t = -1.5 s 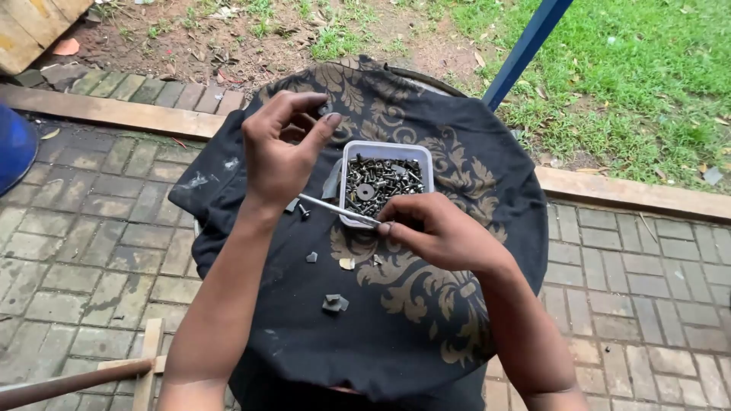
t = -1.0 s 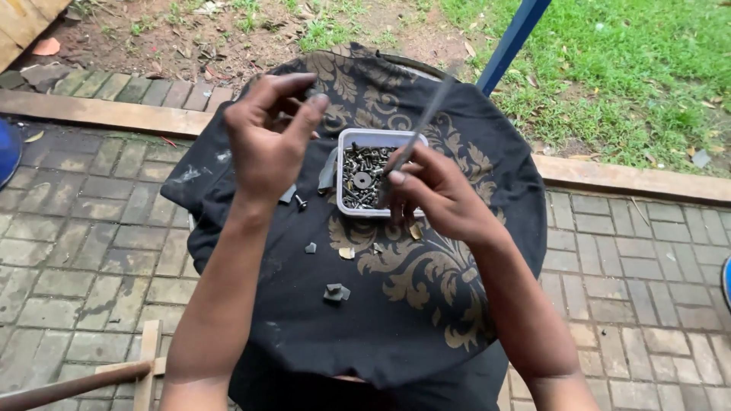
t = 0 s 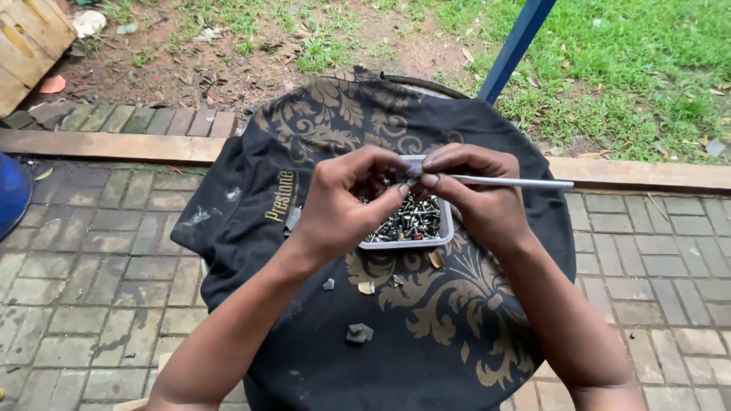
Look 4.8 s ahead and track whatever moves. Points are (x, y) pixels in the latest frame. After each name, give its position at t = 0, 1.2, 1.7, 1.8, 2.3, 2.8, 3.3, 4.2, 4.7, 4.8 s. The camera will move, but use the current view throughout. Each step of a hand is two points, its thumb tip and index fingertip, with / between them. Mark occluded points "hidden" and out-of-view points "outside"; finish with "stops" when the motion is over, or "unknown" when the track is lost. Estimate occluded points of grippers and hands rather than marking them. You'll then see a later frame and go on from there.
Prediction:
long silver metal rod tool: (493, 182) (499, 236) (520, 221) (520, 222) (514, 228) (515, 210) (518, 211) (522, 193) stops
left hand: (402, 187)/(412, 166) (393, 202)/(397, 189) (406, 197)/(411, 218) (407, 200)/(409, 222) (399, 200)/(401, 213) (412, 205)/(411, 216) (407, 202)/(402, 219) (406, 203)/(430, 205) (414, 215)/(447, 214) (413, 210)/(440, 215)
right hand: (421, 178)/(427, 171) (411, 209)/(429, 203) (431, 197)/(446, 194) (432, 195)/(445, 193) (428, 203)/(439, 202) (435, 193)/(441, 191) (430, 199)/(443, 197) (440, 201)/(462, 194) (444, 194)/(461, 190) (447, 205)/(465, 198)

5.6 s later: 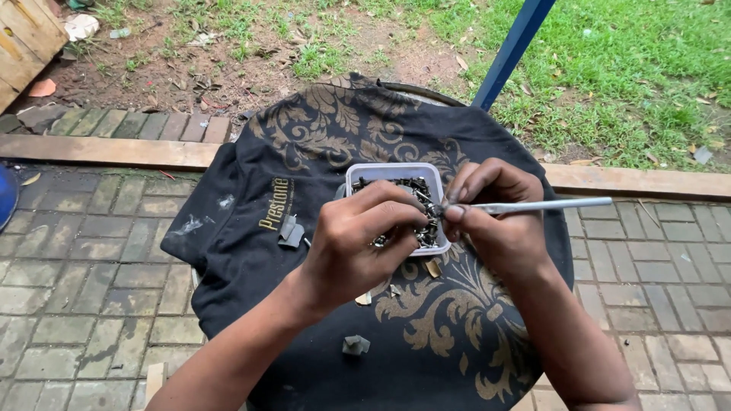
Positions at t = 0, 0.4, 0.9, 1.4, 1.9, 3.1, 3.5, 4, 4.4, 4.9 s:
long silver metal rod tool: (525, 207) (537, 222) (536, 212) (529, 199) (510, 205) (517, 214) (524, 214) (523, 213) (524, 218) (524, 259)
small dark grey washer: hidden hidden hidden (370, 339) hidden (419, 212) (426, 214) (435, 217) (436, 222) (436, 230)
left hand: (415, 217)/(429, 223) (416, 215)/(427, 216) (426, 224)/(429, 237) (404, 250)/(406, 240) (368, 344)/(379, 319) (411, 215)/(422, 209) (417, 217)/(427, 214) stops
right hand: (444, 209)/(463, 205) (443, 213)/(466, 210) (442, 211)/(465, 206) (444, 174)/(465, 176) (424, 189)/(445, 185) (436, 206)/(455, 208) (439, 201)/(459, 209) (440, 214)/(463, 214) (439, 195)/(456, 206) (439, 218)/(446, 240)

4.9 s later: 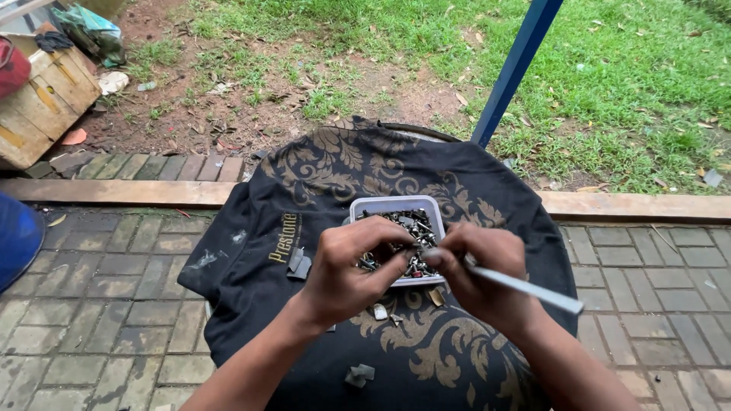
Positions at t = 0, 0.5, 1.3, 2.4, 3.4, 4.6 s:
long silver metal rod tool: (511, 283) (444, 345) (436, 320) (440, 323) (501, 244) (489, 219)
small dark grey washer: (416, 255) (412, 264) (421, 284) (428, 287) (416, 239) (423, 250)
left hand: (411, 247)/(418, 244) (406, 290)/(408, 271) (414, 311)/(414, 296) (412, 310)/(412, 300) (404, 245)/(410, 243) (408, 253)/(416, 267)
right hand: (430, 246)/(438, 267) (399, 349)/(416, 307) (405, 357)/(419, 333) (421, 355)/(438, 345) (426, 245)/(428, 239) (427, 246)/(440, 239)

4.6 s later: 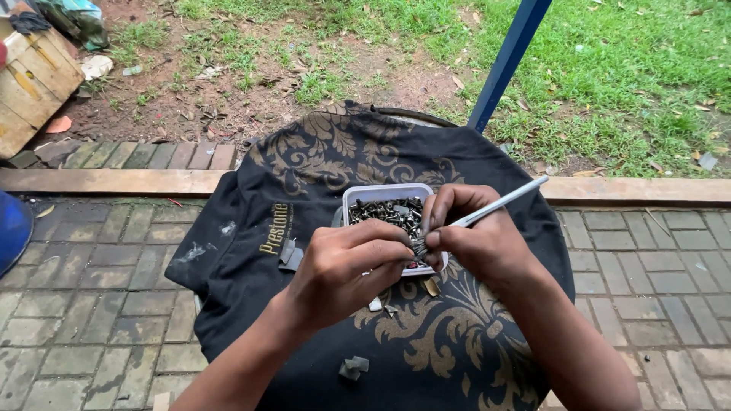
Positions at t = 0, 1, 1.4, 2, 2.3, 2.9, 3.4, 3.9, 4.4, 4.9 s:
long silver metal rod tool: (487, 210) (495, 213) (500, 244) (484, 281) (474, 291) (481, 304) (496, 299) (509, 302) (514, 305) (520, 306)
small dark grey washer: (417, 248) (410, 220) (403, 219) (400, 224) (404, 227) (402, 247) (415, 242) (416, 255) (420, 261) (420, 261)
left hand: (402, 248)/(410, 262) (406, 233)/(403, 217) (390, 224)/(400, 207) (389, 224)/(403, 214) (396, 231)/(406, 218) (394, 233)/(404, 217) (410, 249)/(413, 229) (412, 266)/(414, 245) (413, 276)/(414, 251) (410, 274)/(413, 248)
right hand: (422, 239)/(436, 232) (426, 213)/(438, 210) (411, 239)/(425, 230) (412, 245)/(429, 242) (415, 248)/(429, 247) (410, 260)/(424, 263) (430, 251)/(443, 262) (425, 260)/(451, 273) (430, 260)/(455, 275) (432, 270)/(459, 280)

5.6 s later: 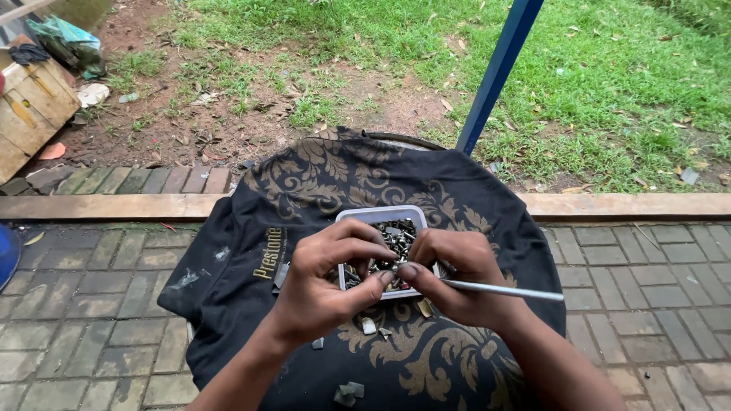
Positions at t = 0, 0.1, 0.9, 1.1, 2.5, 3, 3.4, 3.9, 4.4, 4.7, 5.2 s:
long silver metal rod tool: (484, 288) (481, 280) (509, 261) (522, 258) (483, 293) (479, 274) (473, 268) (485, 256) (481, 249) (513, 255) (503, 275)
small dark grey washer: (395, 268) (394, 267) (386, 257) (385, 257) (386, 261) (393, 243) (399, 251) (400, 262) (403, 265) (390, 259) (401, 271)
left hand: (392, 272)/(395, 256) (392, 273)/(398, 258) (387, 258)/(388, 252) (388, 261)/(384, 253) (382, 264)/(365, 282) (390, 262)/(395, 237) (391, 260)/(399, 240) (397, 271)/(407, 252) (402, 273)/(404, 251) (389, 271)/(391, 247) (397, 276)/(405, 261)
right hand: (400, 270)/(422, 280) (413, 264)/(412, 282) (455, 225)/(421, 250) (492, 214)/(417, 248) (409, 266)/(417, 269) (412, 243)/(402, 239) (409, 247)/(394, 240) (407, 258)/(401, 271) (407, 258)/(402, 274) (428, 254)/(425, 226) (412, 276)/(414, 275)

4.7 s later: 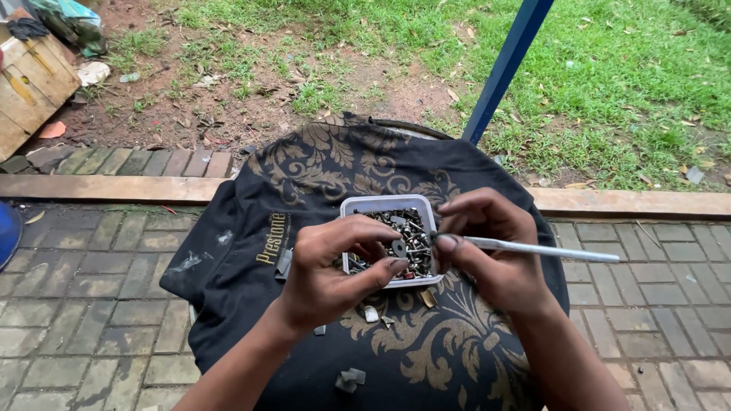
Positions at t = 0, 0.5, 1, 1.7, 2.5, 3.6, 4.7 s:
long silver metal rod tool: (525, 248) (515, 267) (519, 280) (511, 307) (512, 291) (506, 275) (513, 283)
small dark grey washer: (399, 248) (410, 261) (407, 258) (407, 269) (407, 276) (407, 272) (405, 271)
left hand: (397, 260)/(400, 236) (406, 265)/(414, 251) (401, 263)/(409, 249) (398, 272)/(413, 270) (405, 289)/(414, 292) (403, 275)/(405, 264) (400, 280)/(403, 266)
right hand: (437, 244)/(435, 216) (420, 266)/(423, 265) (421, 269)/(421, 271) (417, 280)/(413, 286) (420, 280)/(416, 287) (426, 279)/(426, 276) (426, 273)/(425, 273)

